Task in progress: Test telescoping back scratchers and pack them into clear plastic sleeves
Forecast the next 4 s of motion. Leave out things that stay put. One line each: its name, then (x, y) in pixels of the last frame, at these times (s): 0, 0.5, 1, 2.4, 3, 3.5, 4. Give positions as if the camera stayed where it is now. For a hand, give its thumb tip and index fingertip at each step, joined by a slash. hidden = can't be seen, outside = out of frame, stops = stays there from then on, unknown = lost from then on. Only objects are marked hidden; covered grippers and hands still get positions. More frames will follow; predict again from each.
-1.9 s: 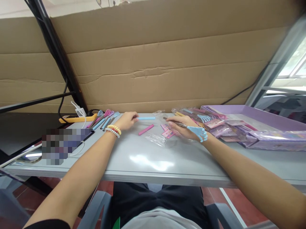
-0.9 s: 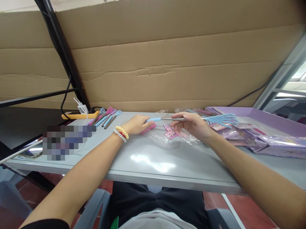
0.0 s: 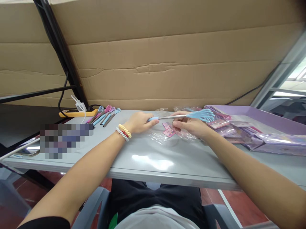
blue-claw telescoping back scratcher: (181, 116) (171, 125) (171, 122) (168, 124) (163, 124) (162, 113) (172, 110)
light blue handle grip: (151, 120) (148, 121) (149, 120) (154, 123) (145, 122) (120, 106) (111, 104)
left hand: (158, 121)/(148, 125) (155, 124)/(144, 124) (154, 123)/(141, 125) (157, 125)/(147, 126) (163, 126)/(160, 126) (132, 107)/(134, 108) (121, 105)/(124, 106)
right hand: (173, 121)/(170, 120) (173, 126)/(171, 129) (175, 125)/(177, 126) (171, 125)/(173, 127) (167, 125)/(170, 129) (192, 119)/(197, 124) (216, 101)/(217, 117)

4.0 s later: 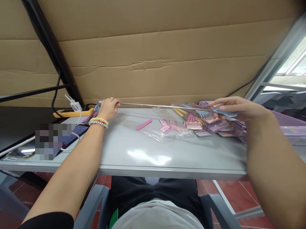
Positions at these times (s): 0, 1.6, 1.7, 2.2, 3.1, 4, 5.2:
blue-claw telescoping back scratcher: (168, 106) (172, 101) (172, 100) (156, 107) (174, 95) (178, 97) (179, 94)
light blue handle grip: (108, 102) (105, 106) (105, 106) (129, 111) (112, 103) (105, 99) (108, 100)
left hand: (118, 103)/(120, 104) (117, 105)/(119, 105) (117, 105)/(119, 105) (152, 110)/(149, 112) (126, 102)/(128, 103) (120, 100)/(121, 100) (120, 100)/(120, 101)
right hand: (211, 97)/(212, 112) (238, 94)/(241, 93) (236, 95)/(242, 93) (176, 101)/(179, 102) (230, 87)/(235, 89) unknown

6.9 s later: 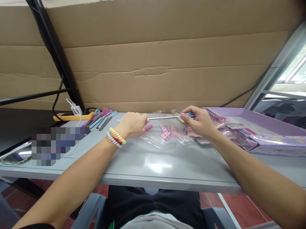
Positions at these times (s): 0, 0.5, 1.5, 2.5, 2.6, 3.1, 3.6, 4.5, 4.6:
blue-claw telescoping back scratcher: (157, 118) (157, 125) (166, 121) (183, 112) (190, 108) (194, 109) (187, 129) (181, 127) (182, 126)
light blue handle grip: (128, 120) (138, 127) (154, 123) (165, 117) (172, 113) (189, 119) (202, 137) (195, 138) (194, 137)
left hand: (146, 119)/(142, 121) (158, 128)/(153, 129) (154, 126)/(143, 128) (152, 118)/(149, 120) (137, 112)/(135, 114) (112, 119)/(109, 116) (112, 121)/(110, 119) (149, 131)/(143, 132) (148, 130)/(141, 132)
right hand: (181, 114)/(183, 116) (166, 125)/(168, 125) (175, 119)/(176, 121) (177, 115)/(173, 115) (183, 109)/(181, 111) (191, 104)/(190, 111) (178, 125)/(188, 133) (175, 126)/(183, 130) (176, 124)/(183, 129)

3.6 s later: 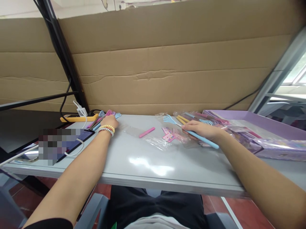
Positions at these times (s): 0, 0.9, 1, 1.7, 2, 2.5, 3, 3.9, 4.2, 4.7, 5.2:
blue-claw telescoping back scratcher: (189, 132) (183, 130) (184, 128) (182, 128) (184, 128) (192, 114) (169, 128) (171, 126) (174, 126) (174, 127) (167, 124)
light blue handle grip: (205, 140) (197, 140) (197, 140) (194, 141) (198, 140) (202, 129) (178, 133) (180, 130) (182, 129) (183, 130) (175, 130)
clear plastic sleeve: (148, 139) (148, 139) (148, 139) (132, 135) (151, 129) (153, 132) (160, 138) (149, 115) (144, 111) (154, 116) (153, 116)
pink handle grip: (147, 132) (147, 132) (147, 132) (141, 126) (143, 125) (144, 127) (148, 137) (156, 140) stops
left hand: (115, 122)/(114, 121) (151, 133)/(146, 133) (151, 132)/(143, 134) (138, 124)/(134, 129) (142, 122)/(142, 126) (150, 127)/(150, 130) (152, 125)/(151, 130) (152, 114)/(151, 120) (149, 109)/(148, 116) (158, 114)/(158, 119) (162, 118)/(158, 119)
right hand: (180, 128)/(190, 135) (178, 129)/(186, 133) (179, 126)/(186, 131) (178, 127)/(185, 132) (180, 125)/(186, 131) (187, 113)/(188, 119) (168, 138)/(170, 136) (172, 129)/(174, 134) (173, 128)/(177, 133) (172, 129)/(176, 134) (167, 127)/(163, 126)

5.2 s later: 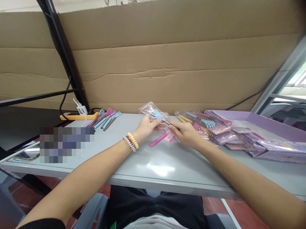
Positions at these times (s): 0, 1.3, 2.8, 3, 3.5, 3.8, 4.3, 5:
blue-claw telescoping back scratcher: (169, 123) (155, 114) (156, 113) (155, 112) (159, 117) (158, 118) (156, 125) (154, 115)
light blue handle grip: (177, 130) (161, 122) (160, 127) (160, 124) (160, 126) (160, 127) (158, 132) (156, 125)
clear plastic sleeve: (157, 116) (150, 110) (153, 106) (152, 105) (158, 112) (158, 114) (156, 124) (154, 113)
left hand: (164, 118)/(160, 118) (166, 122)/(165, 122) (165, 120)/(162, 120) (167, 122)/(163, 122) (168, 126)/(165, 128) (168, 128)/(165, 131) (163, 128)/(162, 134) (163, 122)/(162, 124)
right hand: (169, 127)/(165, 126) (169, 131)/(170, 125) (167, 139)/(164, 133) (167, 138)/(166, 132) (165, 139)/(167, 132) (165, 138)/(165, 132) (165, 146)/(162, 137) (168, 135)/(171, 138)

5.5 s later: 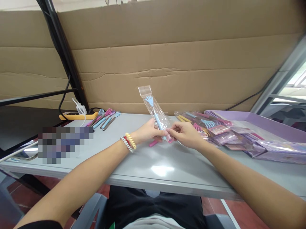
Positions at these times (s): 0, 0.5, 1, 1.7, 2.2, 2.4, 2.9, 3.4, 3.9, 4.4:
blue-claw telescoping back scratcher: (156, 117) (158, 123) (161, 121) (161, 127) (148, 117) (147, 118) (140, 126) (140, 128) (145, 128) (146, 127)
light blue handle grip: (160, 127) (157, 131) (161, 129) (160, 134) (147, 124) (146, 125) (136, 131) (137, 133) (145, 133) (146, 132)
clear plastic sleeve: (154, 113) (159, 121) (163, 118) (162, 125) (149, 114) (148, 116) (142, 126) (141, 127) (147, 127) (147, 126)
left hand: (170, 133)/(165, 127) (163, 139)/(163, 133) (168, 137)/(166, 132) (167, 139)/(165, 135) (151, 129)/(151, 126) (149, 130)/(147, 128) (138, 135)/(136, 134) (140, 137)/(133, 138) (149, 138)/(139, 139) (150, 134)/(150, 129)
right hand: (166, 130)/(172, 135) (166, 134)/(171, 138) (163, 136)/(172, 145) (164, 137)/(174, 148) (179, 128)/(186, 132) (178, 131)/(182, 134) (178, 135)/(179, 137) (177, 136)/(179, 138) stops

